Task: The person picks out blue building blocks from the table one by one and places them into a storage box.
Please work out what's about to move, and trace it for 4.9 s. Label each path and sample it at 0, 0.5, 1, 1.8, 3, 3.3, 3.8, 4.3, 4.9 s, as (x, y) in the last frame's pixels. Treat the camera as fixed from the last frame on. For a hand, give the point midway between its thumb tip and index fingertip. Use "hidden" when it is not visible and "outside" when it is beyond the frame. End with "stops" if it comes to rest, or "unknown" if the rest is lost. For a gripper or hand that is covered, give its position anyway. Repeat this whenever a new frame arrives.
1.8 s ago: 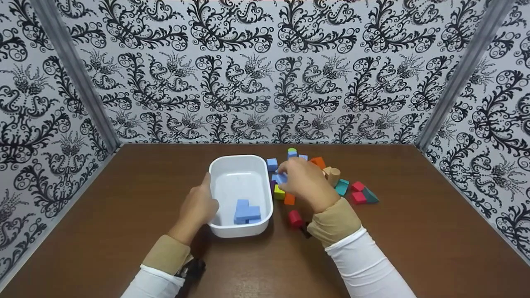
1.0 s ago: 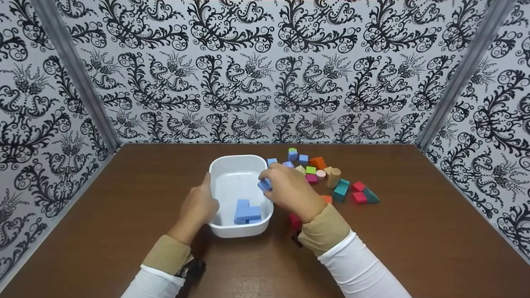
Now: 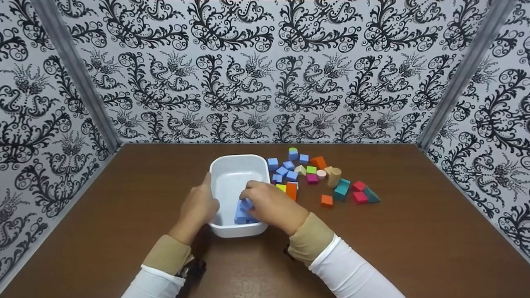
right hand: (245, 209) (244, 211) (243, 210) (242, 208) (278, 174) (282, 178) (285, 177) (293, 179) (295, 188)

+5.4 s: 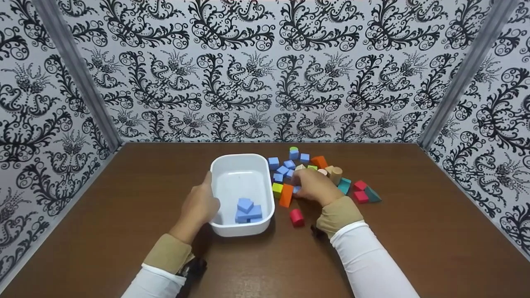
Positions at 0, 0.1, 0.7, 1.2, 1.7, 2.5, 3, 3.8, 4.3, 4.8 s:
light blue block: (296, 190) (298, 190) (298, 175) (278, 171) (254, 186) (248, 197) (246, 198) stops
right hand: (295, 192) (297, 190) (297, 177) (274, 174) (252, 191) (245, 202) (244, 203) (245, 200) (268, 175) (291, 174)

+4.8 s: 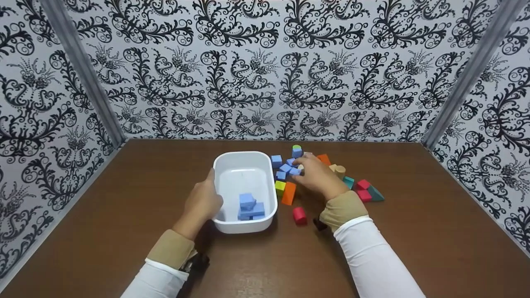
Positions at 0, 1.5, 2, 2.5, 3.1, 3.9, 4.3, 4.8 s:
light blue block: (295, 172) (297, 177) (299, 168) (279, 175) (262, 198) (259, 206) stops
right hand: (294, 172) (297, 180) (297, 171) (278, 180) (262, 204) (259, 211) stops

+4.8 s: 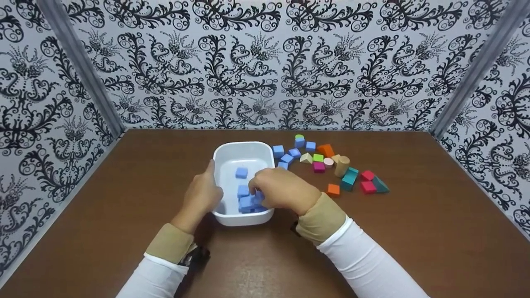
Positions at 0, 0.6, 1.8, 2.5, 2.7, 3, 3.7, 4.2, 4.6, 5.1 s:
light blue block: (283, 166) hidden (288, 168) (299, 169) (301, 164) (303, 160) (285, 163) (262, 170) (255, 182) (255, 190)
right hand: (258, 200) (273, 167) (286, 171) (298, 171) (300, 168) (300, 165) (282, 168) (258, 177) (252, 187) (253, 192)

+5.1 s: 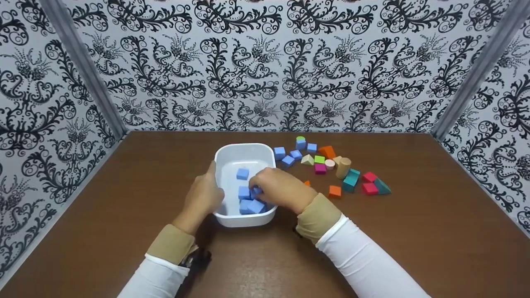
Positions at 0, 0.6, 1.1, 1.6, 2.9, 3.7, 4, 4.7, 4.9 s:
light blue cube: (280, 152) (280, 152) (280, 152) hidden (277, 150) (280, 143) (274, 139) (266, 155) (260, 160)
right hand: (255, 194) (255, 195) (253, 188) (277, 160) (277, 152) (279, 145) (271, 144) (261, 159) (254, 164)

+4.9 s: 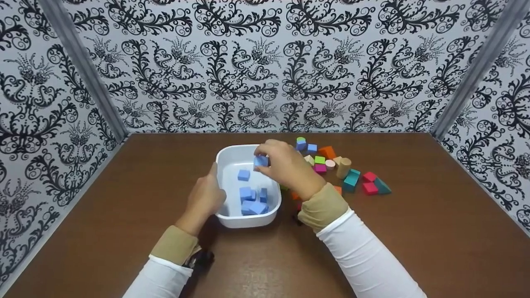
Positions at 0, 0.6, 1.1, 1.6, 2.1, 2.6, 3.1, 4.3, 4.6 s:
light blue cube: (261, 161) (255, 176) (254, 181) stops
right hand: (255, 166) (252, 180) (255, 183) (254, 183) (254, 183) (255, 173) (288, 153) (294, 173) (294, 172)

